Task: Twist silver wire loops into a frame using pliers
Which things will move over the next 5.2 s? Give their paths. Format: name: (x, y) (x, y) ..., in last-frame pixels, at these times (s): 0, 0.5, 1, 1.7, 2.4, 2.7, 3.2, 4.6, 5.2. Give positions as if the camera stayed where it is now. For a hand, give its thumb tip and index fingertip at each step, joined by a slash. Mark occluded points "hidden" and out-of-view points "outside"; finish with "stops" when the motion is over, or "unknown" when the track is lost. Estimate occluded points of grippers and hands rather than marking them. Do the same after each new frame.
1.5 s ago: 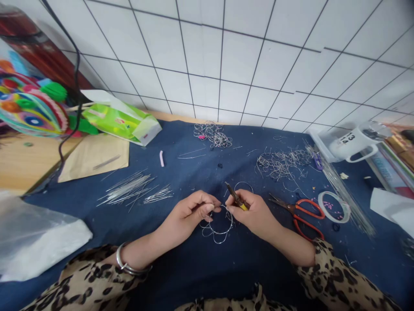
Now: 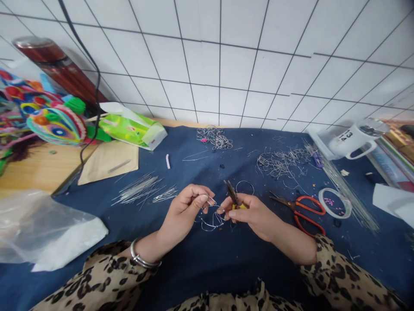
silver wire ring frame with loops: (213, 215) (212, 220) (211, 218) (215, 222) (212, 229) (212, 227) (216, 227) (216, 233) (215, 232)
left hand: (207, 195)/(208, 198) (205, 194)/(207, 197) (204, 192)/(206, 195) (208, 198)/(211, 199) (211, 204)/(214, 207) (210, 204)/(213, 206) (211, 205)/(214, 207) (215, 212)/(218, 214) (215, 214)/(218, 220)

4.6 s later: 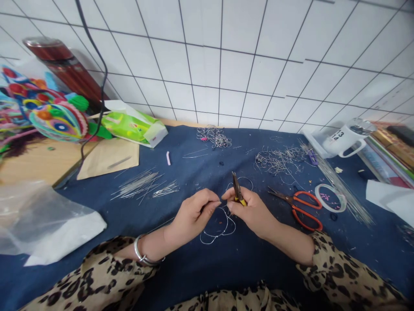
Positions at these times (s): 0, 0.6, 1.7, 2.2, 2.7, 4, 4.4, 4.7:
silver wire ring frame with loops: (217, 222) (216, 222) (207, 210) (207, 211) (207, 212) (212, 210) stops
yellow-handled pliers: (238, 193) (237, 193) (231, 202) stops
left hand: (216, 202)/(219, 204) (216, 204)/(219, 210) (208, 190)/(208, 195) (208, 193)/(210, 196) (212, 194)/(213, 199) (212, 190)/(213, 195) (212, 193)/(213, 199) (212, 197)/(214, 204)
right hand: (229, 204)/(225, 199) (230, 204)/(225, 200) (232, 207)/(239, 205) (232, 209)/(238, 206) (234, 207)/(237, 203) (236, 204)/(240, 199) (237, 202)/(241, 200) (239, 203)/(244, 204)

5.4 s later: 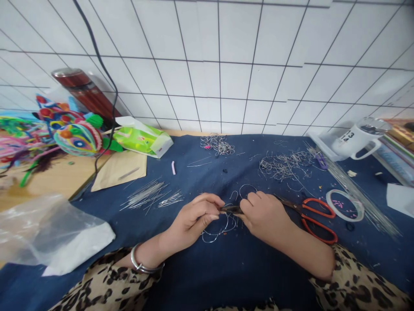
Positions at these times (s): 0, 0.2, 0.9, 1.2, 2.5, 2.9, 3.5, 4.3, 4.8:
silver wire ring frame with loops: (217, 223) (218, 222) (216, 212) (216, 218) (210, 210) (217, 210) (224, 215) (221, 203) (223, 206)
yellow-handled pliers: (234, 210) (235, 209) (239, 205) (240, 199) (227, 203) (235, 201) (238, 202) (264, 171) (250, 179)
left hand: (215, 216)/(222, 218) (214, 218)/(222, 221) (212, 203)/(216, 208) (212, 203)/(215, 208) (204, 192)/(206, 192) (207, 196)/(210, 197) (213, 203)/(217, 205) (204, 200)/(207, 204) (206, 200)/(210, 203)
right hand: (240, 213)/(248, 212) (241, 211)/(249, 211) (239, 209)/(246, 210) (233, 202)/(236, 208) (222, 212)/(222, 210) (225, 210)/(228, 213) (228, 205)/(238, 213) (256, 172)/(249, 173) (246, 182)/(244, 178)

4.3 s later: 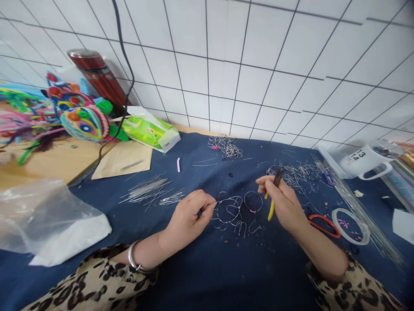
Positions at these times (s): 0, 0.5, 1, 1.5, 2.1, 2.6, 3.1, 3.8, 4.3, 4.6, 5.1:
silver wire ring frame with loops: (228, 211) (229, 214) (230, 219) (231, 222) (231, 224) (230, 228) (229, 231) (226, 226) (224, 236) (225, 242) (224, 238)
yellow-handled pliers: (276, 182) (258, 188) (242, 206) (240, 210) (242, 212) (240, 215) (239, 218) (247, 205) (242, 209) (240, 211) (241, 207)
left hand: (210, 205)/(213, 210) (213, 205)/(215, 209) (215, 206)/(220, 211) (218, 213)/(224, 213) (218, 217)/(224, 215) (219, 223)/(226, 219) (219, 227)/(228, 225) (218, 213)/(224, 213) (220, 220)/(226, 223) (222, 225)/(227, 231) (223, 219)/(225, 227)
right hand: (267, 182)/(259, 182) (254, 190)/(252, 186) (255, 205)/(249, 199) (254, 208)/(246, 204) (258, 211)/(251, 206) (255, 213)/(247, 208) (255, 214)/(248, 211) (243, 212)/(250, 216) (238, 214)/(251, 221) (235, 216)/(246, 222) (234, 210)/(240, 217)

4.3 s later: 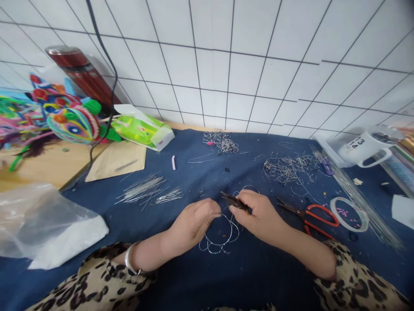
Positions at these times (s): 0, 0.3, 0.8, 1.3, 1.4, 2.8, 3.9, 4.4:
silver wire ring frame with loops: (219, 231) (221, 236) (220, 233) (212, 218) (212, 219) (220, 222) (210, 206) (214, 218)
yellow-handled pliers: (237, 203) (235, 205) (236, 200) (228, 226) (226, 225) (227, 228) (247, 212) (237, 205)
left hand: (215, 214)/(222, 218) (218, 219)/(223, 225) (219, 214)/(220, 222) (206, 204)/(213, 204) (205, 207)/(212, 205) (208, 225)/(217, 225) (204, 190)/(204, 195) (209, 198)/(212, 203)
right hand: (234, 208)/(246, 214) (231, 210)/(241, 215) (229, 204)/(235, 211) (228, 229)/(222, 261) (226, 227)/(221, 263) (228, 227)/(230, 268) (241, 223)/(233, 231) (237, 210)/(239, 211)

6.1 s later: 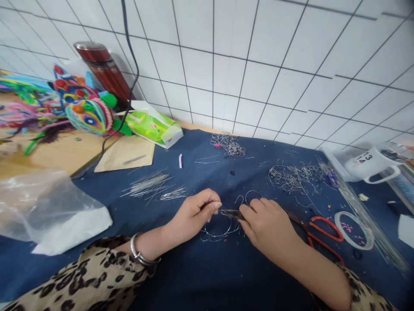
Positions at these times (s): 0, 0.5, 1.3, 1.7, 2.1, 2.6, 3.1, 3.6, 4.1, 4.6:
silver wire ring frame with loops: (219, 225) (218, 225) (218, 220) (221, 219) stops
left hand: (219, 204)/(218, 209) (218, 205)/(220, 211) (221, 204)/(220, 208) (223, 210)/(228, 207) (223, 208)/(226, 214) (223, 206)/(226, 212) (222, 204)/(226, 208) (222, 204)/(225, 212) (222, 202)/(224, 209) (220, 202)/(224, 209)
right hand: (244, 217)/(245, 215) (242, 219)/(243, 218) (244, 218)/(244, 214) (247, 215)/(245, 208) (247, 216)/(245, 209) (245, 216)/(246, 212) (246, 214)/(246, 208) (249, 213)/(245, 205) stops

